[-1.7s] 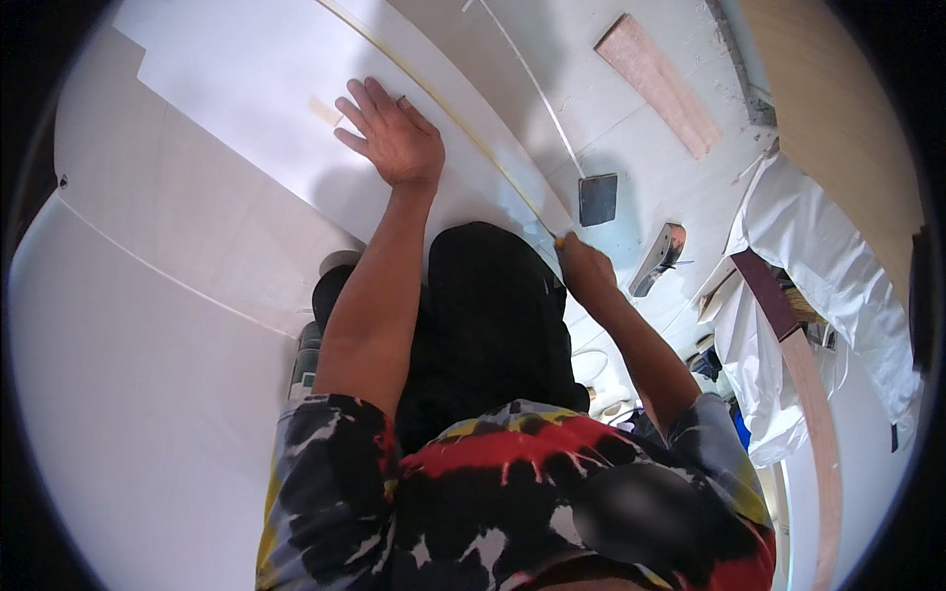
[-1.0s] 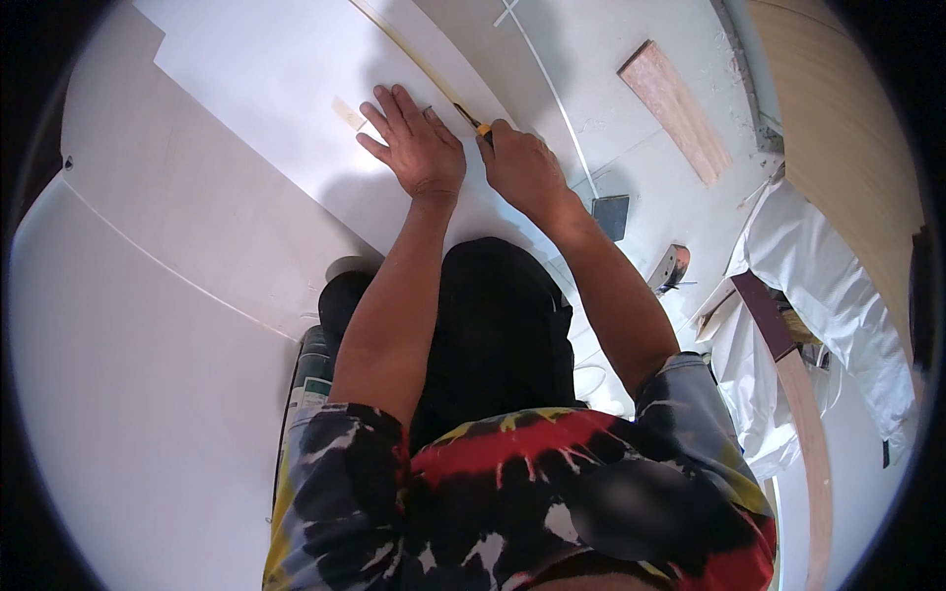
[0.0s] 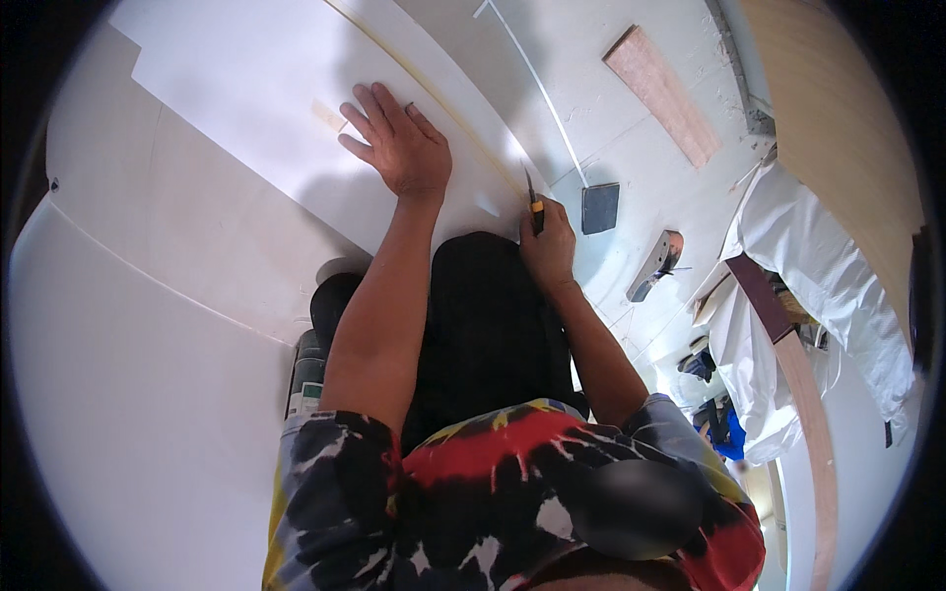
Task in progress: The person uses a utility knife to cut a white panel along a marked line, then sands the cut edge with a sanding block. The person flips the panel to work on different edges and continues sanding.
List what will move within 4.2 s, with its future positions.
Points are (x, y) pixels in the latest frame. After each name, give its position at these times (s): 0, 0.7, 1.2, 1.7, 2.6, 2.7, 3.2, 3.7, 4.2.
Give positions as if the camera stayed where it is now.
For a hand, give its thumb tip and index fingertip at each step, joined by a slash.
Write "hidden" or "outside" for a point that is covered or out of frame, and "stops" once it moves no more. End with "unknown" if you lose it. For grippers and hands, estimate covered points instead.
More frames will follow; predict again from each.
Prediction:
yellow and black utility knife: (537, 210) (530, 197) (561, 186) (382, 1) outside outside outside outside outside
left hand: (412, 114)/(379, 91) (418, 113)/(380, 90) (425, 116)/(390, 93) outside outside stops
right hand: (525, 210)/(538, 200) (528, 211)/(536, 203) (551, 206)/(568, 211) (376, 11)/(392, 6) outside outside (355, 13)/(381, 14) outside outside

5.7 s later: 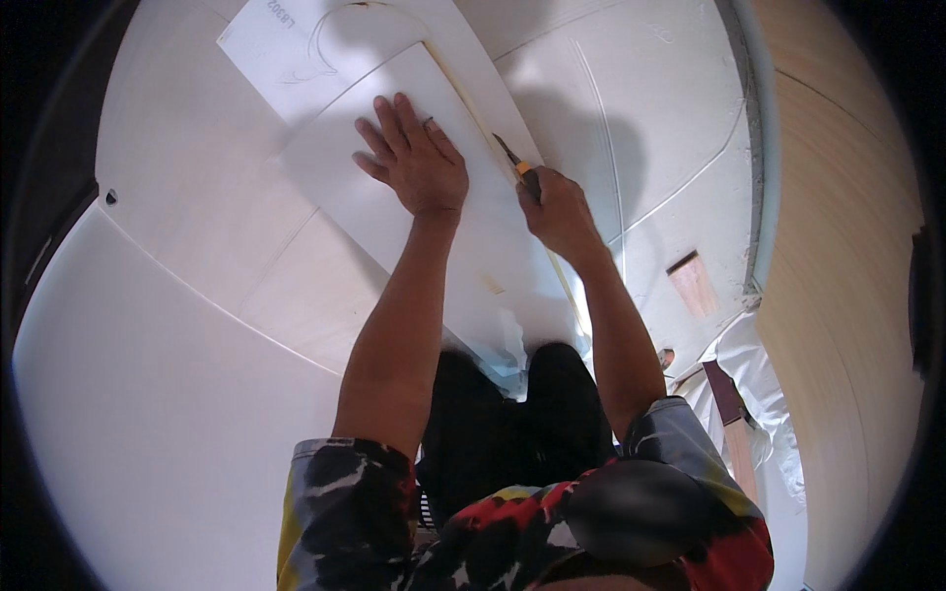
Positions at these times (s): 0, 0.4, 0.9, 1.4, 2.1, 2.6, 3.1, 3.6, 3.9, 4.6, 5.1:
yellow and black utility knife: (525, 170) (467, 76) (447, 62) (496, 99) (448, 63) (553, 254) (553, 247) (537, 224) (544, 235) (575, 277) (571, 263)
right hand: (525, 182)/(534, 184) (465, 92)/(483, 93) (447, 78)/(466, 83) (492, 119)/(507, 121) (453, 79)/(470, 84) (550, 258)/(559, 262) (552, 258)/(561, 258) (539, 235)/(546, 235) (548, 251)/(555, 251) (566, 288)/(575, 279) (569, 274)/(574, 267)

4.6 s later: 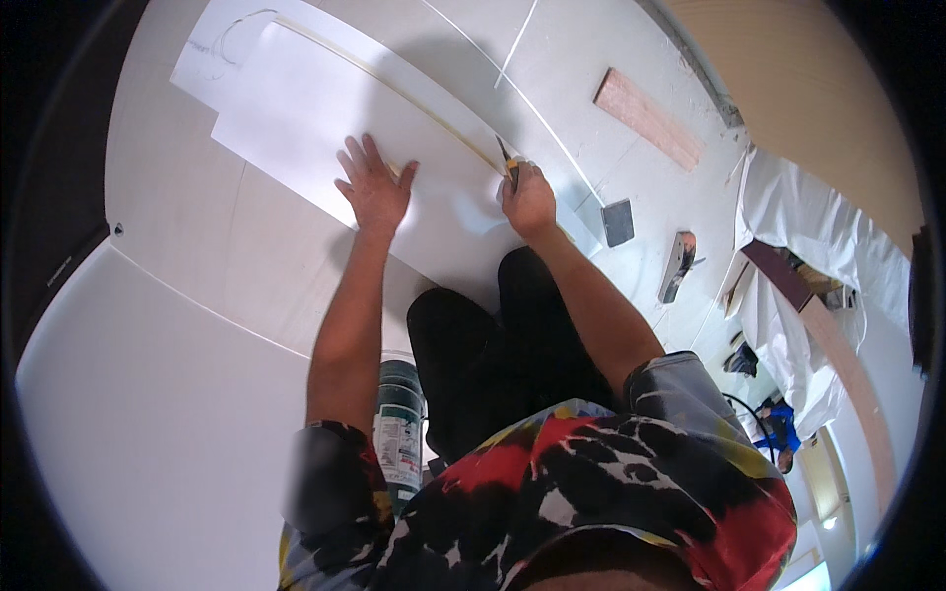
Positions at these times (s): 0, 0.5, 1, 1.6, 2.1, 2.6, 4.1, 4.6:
yellow and black utility knife: (511, 167) (495, 150) (491, 149) (492, 150) (497, 147) (485, 155) (663, 232) (663, 232)
dark sanding block: (618, 223) (618, 223) (618, 223) (618, 223) (618, 223) (618, 223) (619, 227) (518, 226)
thin white offcut strip: (429, 114) (435, 123) (430, 119) (439, 125) (435, 125) (442, 128) (676, 121) (676, 121)
left hand: (410, 161)/(362, 137) (423, 178)/(371, 150) stops
right hand: (504, 179)/(514, 169) (498, 161)/(503, 155) (495, 159)/(497, 152) (494, 161)/(500, 156) (496, 162)/(502, 154) (497, 163)/(500, 158) (600, 219)/(612, 220) (520, 218)/(536, 198)

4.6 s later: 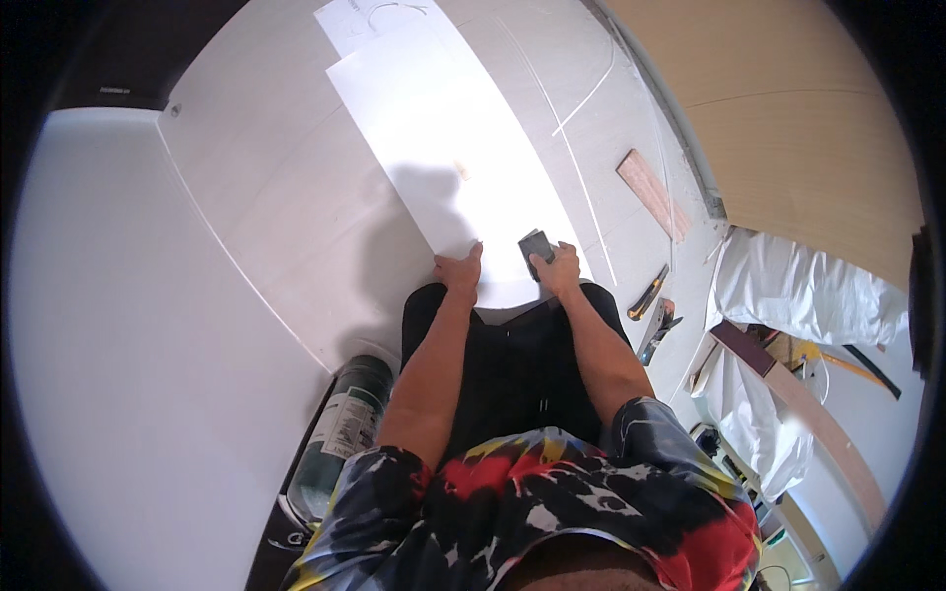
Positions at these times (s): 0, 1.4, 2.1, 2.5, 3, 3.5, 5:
white laminated plywood panel: (451, 170) (463, 460) (517, 569) outside (457, 559) (447, 552) (485, 492)
dark sanding block: (537, 253) (713, 315) (653, 326) (460, 325) (317, 485) (416, 355) (346, 568)
left hand: (477, 250)/(440, 258) (474, 406)/(484, 379) outside outside outside outside outside
right hand: (533, 256)/(549, 246) (690, 245)/(662, 215) (629, 310)/(633, 280) (481, 324)/(451, 283) (405, 488)/(335, 503) (388, 432)/(370, 377) outside

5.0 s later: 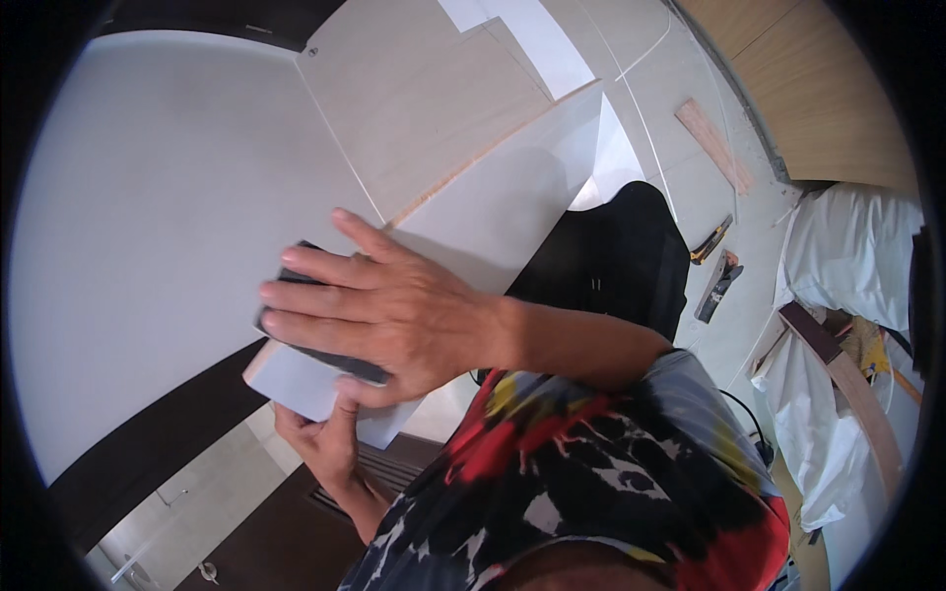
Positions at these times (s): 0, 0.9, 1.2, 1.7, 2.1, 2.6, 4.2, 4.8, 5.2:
white laminated plywood panel: (466, 244) (450, 295) (433, 307) (476, 237) (485, 190) (468, 170) (466, 177) (468, 190) (459, 210)
dark sanding block: (325, 310) (310, 415) (554, 184) (533, 151) (621, 95) (607, 81) (486, 80) (351, 167) (336, 200)
left hand: (349, 385)/(300, 357) (360, 378)/(335, 370) (363, 368)/(335, 364) (300, 374)/(222, 373) (245, 332)/(186, 331) (181, 221)/(116, 233) (280, 187)/(226, 172) (335, 201)/(240, 187) (338, 216)/(242, 202)
right hand: (356, 342)/(293, 283) (369, 444)/(294, 407) (521, 235)/(507, 172) (536, 174)/(526, 118) (625, 102)/(620, 84) (608, 87)/(605, 72) (483, 107)/(479, 63) (386, 188)/(359, 137) (366, 211)/(331, 166)

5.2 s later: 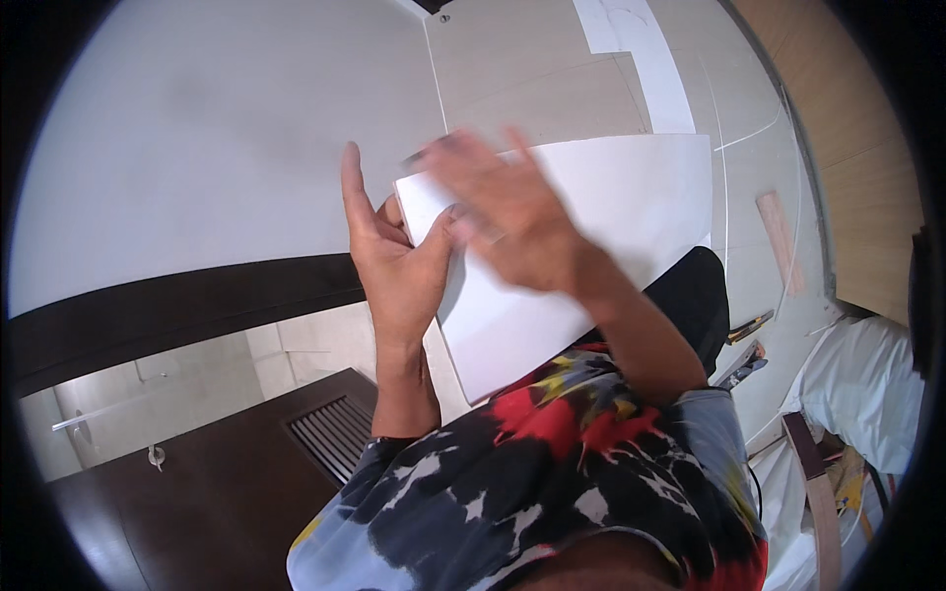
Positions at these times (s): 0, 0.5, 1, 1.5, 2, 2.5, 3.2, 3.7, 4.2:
white laminated plywood panel: (569, 244) (566, 231) (574, 203) (592, 207) (608, 171) (613, 132) (622, 100) (606, 130) (642, 141)
dark sanding block: (448, 185) (568, 128) (689, 136) (789, 213) stops
left hand: (454, 206)/(356, 153) (441, 191)/(367, 139) (381, 181)/(338, 154) (400, 127)/(356, 108) (386, 53)/(390, 51) (244, 112)/(272, 104) (548, 69)/(511, 48) (638, 239)/(630, 202) (644, 224)/(624, 175)
right hand: (478, 209)/(459, 153) (560, 156)/(558, 109) (689, 142)/(688, 129) (682, 274)/(703, 233) (706, 230)/(713, 206) (738, 224)/(745, 199) (648, 107)/(656, 95) (614, 105)/(610, 101) (756, 354)/(768, 357)

